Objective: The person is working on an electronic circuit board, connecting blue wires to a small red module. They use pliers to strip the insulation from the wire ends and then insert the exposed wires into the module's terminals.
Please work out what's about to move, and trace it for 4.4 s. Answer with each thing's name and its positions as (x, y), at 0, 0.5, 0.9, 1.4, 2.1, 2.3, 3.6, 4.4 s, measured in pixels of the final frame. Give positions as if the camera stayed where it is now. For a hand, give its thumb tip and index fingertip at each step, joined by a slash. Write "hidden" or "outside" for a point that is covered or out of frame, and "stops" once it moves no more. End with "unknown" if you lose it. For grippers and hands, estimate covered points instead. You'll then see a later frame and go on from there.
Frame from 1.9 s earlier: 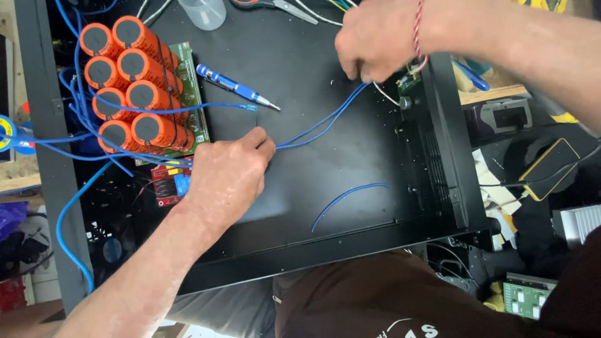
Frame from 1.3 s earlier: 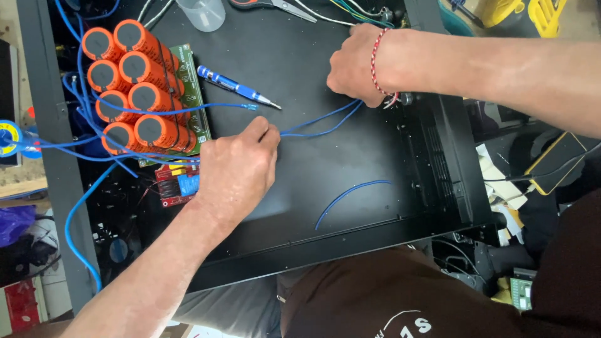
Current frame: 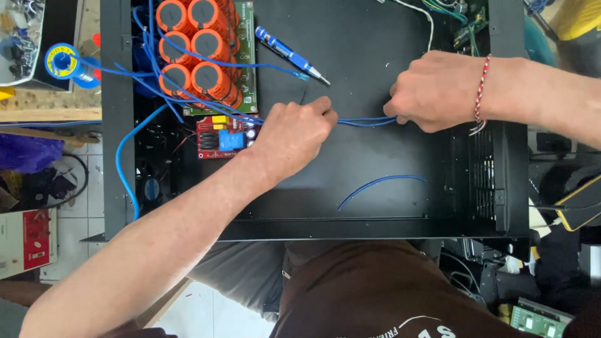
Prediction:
pair of long blue wires: (344, 121) (330, 121) (339, 122) (335, 116) (320, 117) (331, 134) (328, 134) (325, 123)
left hand: (303, 128)/(316, 127) (281, 129)/(297, 124) (290, 127)/(304, 124) (286, 125)/(297, 128) (226, 125)/(239, 130) (265, 130)/(257, 145) (258, 134)/(267, 141) (254, 135)/(259, 147)
right hand: (414, 112)/(406, 116) (418, 107)/(421, 104) (458, 87)/(449, 94) (445, 103)/(446, 105) (438, 104)/(437, 110) (459, 118)/(449, 103) (393, 125)/(397, 120) (438, 126)/(422, 124)

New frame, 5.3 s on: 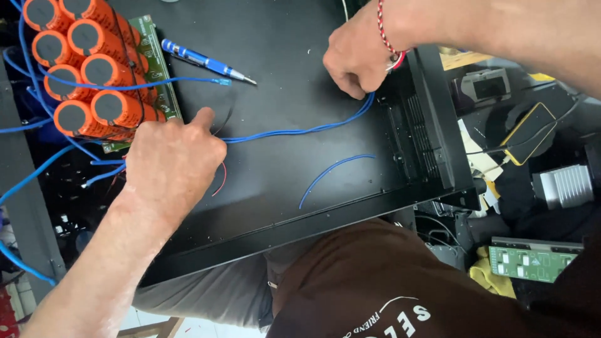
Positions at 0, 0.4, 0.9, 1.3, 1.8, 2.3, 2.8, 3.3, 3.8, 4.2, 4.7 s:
pair of long blue wires: (272, 134) (268, 131) (267, 137) (271, 138) (290, 131) (293, 123) (288, 122) (288, 123) (290, 121) (268, 120) (254, 127)
left hand: (176, 155)/(189, 165) (174, 155)/(187, 164) (178, 148)/(191, 168) (185, 154)/(196, 163) (252, 144)/(257, 148) (261, 125)/(257, 149) (260, 129)/(250, 151) (257, 127)/(258, 143) (263, 123)/(253, 145) (276, 174)/(278, 177) (283, 172)/(288, 119)
right hand: (367, 71)/(370, 96) (384, 72)/(388, 93) (388, 90)/(378, 89) (375, 90)/(356, 85) (376, 85)/(362, 87) (377, 95)/(366, 94) (381, 99)/(373, 100) (325, 121)/(338, 111) (358, 105)/(349, 99) (353, 112)/(346, 103) (354, 108)/(350, 111)

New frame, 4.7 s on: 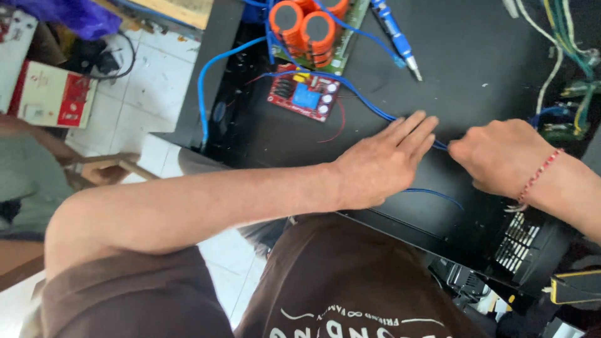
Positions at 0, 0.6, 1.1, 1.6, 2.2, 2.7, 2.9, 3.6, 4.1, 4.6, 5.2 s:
pair of long blue wires: (390, 118) (412, 134) (410, 137) (421, 142) (416, 141) (417, 147) (406, 144) (394, 136) (394, 138) (389, 135) (386, 139)
left hand: (387, 171)/(430, 137) (374, 162)/(401, 127) (359, 182)/(398, 137) (389, 188)/(391, 135) (381, 191)/(398, 135) (382, 188)/(402, 140) (371, 179)/(391, 139) (329, 168)/(363, 128) (331, 151)/(361, 131) (348, 171)/(363, 127) (366, 176)/(362, 128)
right hand: (481, 164)/(475, 164) (482, 166)/(474, 162) (400, 103)/(409, 100) (354, 95)/(360, 86) (426, 113)/(427, 116) (505, 175)/(499, 180) (502, 179)/(498, 181) (500, 179)/(493, 186) (500, 174)/(494, 190) (494, 171)/(486, 181) (450, 148)/(456, 143)

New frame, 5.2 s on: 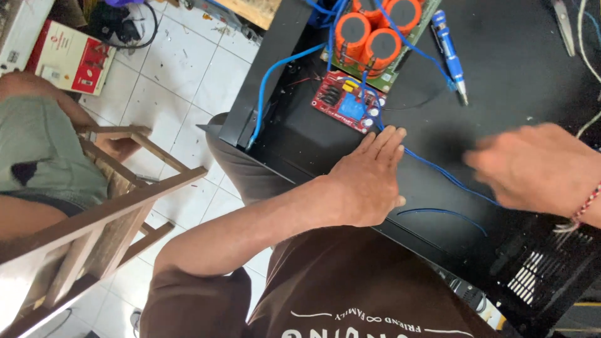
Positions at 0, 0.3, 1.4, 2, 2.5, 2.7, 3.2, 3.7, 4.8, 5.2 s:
pair of long blue wires: (427, 163) (408, 154) (405, 152) (403, 153) (407, 154) (411, 160) (441, 195) (452, 206) (466, 208) (456, 195)
left hand: (403, 196)/(403, 149) (381, 187)/(400, 151) (371, 90)/(333, 43) (388, 107)/(393, 91) (372, 95)/(354, 121) (379, 99)/(359, 126) (390, 118)/(367, 135) (267, 78)/(272, 70) (275, 144)/(278, 152) (269, 146)/(279, 159)
right hand: (486, 180)/(492, 176) (423, 164)/(434, 161) (450, 165)/(436, 167) (451, 164)/(434, 167) (447, 166)/(433, 166) (442, 165)/(438, 165) (395, 127)/(394, 143) (438, 143)/(446, 156) (427, 144)/(429, 155) (406, 122)/(403, 135)

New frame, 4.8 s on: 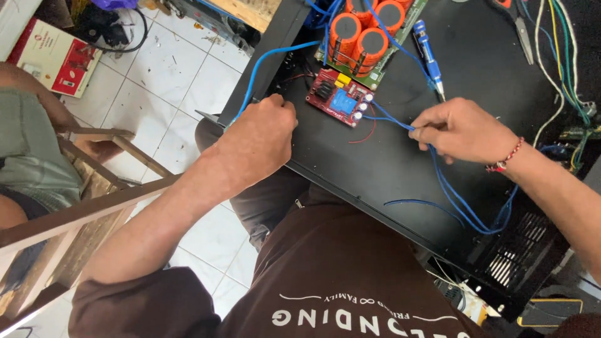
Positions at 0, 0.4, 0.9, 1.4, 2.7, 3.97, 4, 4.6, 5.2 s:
pair of long blue wires: (449, 192) (440, 181) (446, 179) (446, 180) (368, 122) (399, 131) (406, 133) (412, 141) (402, 139)
left hand: (273, 130)/(276, 138) (266, 133)/(276, 146) (282, 132)/(290, 126) (286, 117)/(296, 86) (282, 112)/(297, 72) (291, 103)/(293, 109) (292, 104)/(292, 111) (294, 88)/(293, 102) (283, 81)/(282, 102)
right hand: (413, 135)/(415, 146) (394, 114)/(391, 127) (372, 122)/(369, 116) (378, 129)/(375, 122) (386, 136)/(384, 137) (419, 146)/(429, 139) (428, 148)/(438, 144) (450, 171)/(454, 182) (443, 160)/(419, 143)

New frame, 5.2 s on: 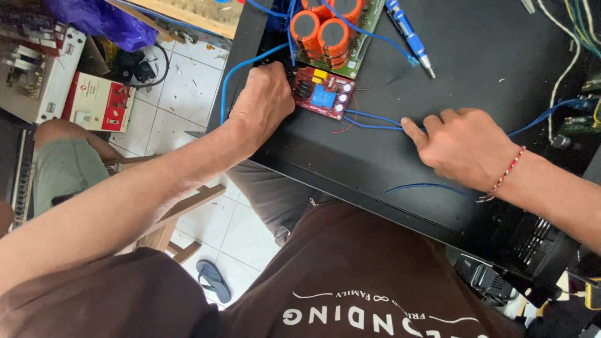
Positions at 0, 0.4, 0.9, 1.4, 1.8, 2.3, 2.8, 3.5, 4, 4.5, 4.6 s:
pair of long blue wires: (385, 123) (381, 121) (380, 122) (398, 122) (418, 124) (415, 127) (418, 130) (422, 130) (420, 131) (426, 130) (428, 131)
left hand: (256, 89)/(262, 108) (250, 91)/(260, 92) (296, 93)/(298, 78) (306, 83)/(321, 70) (292, 85)/(312, 74) (281, 92)/(285, 97) (271, 102)/(282, 79) (287, 84)/(289, 76) (270, 82)/(298, 56) (274, 89)/(288, 82) (281, 92)/(295, 86)
right hand: (437, 137)/(408, 124) (436, 136)/(408, 123) (439, 138)/(406, 124) (470, 141)/(457, 139) (535, 139)/(526, 138) (548, 170)/(551, 169) (538, 176)/(544, 171) (519, 166)/(527, 169) (514, 168)/(522, 171) (524, 170)/(524, 171) (529, 160)/(527, 170)

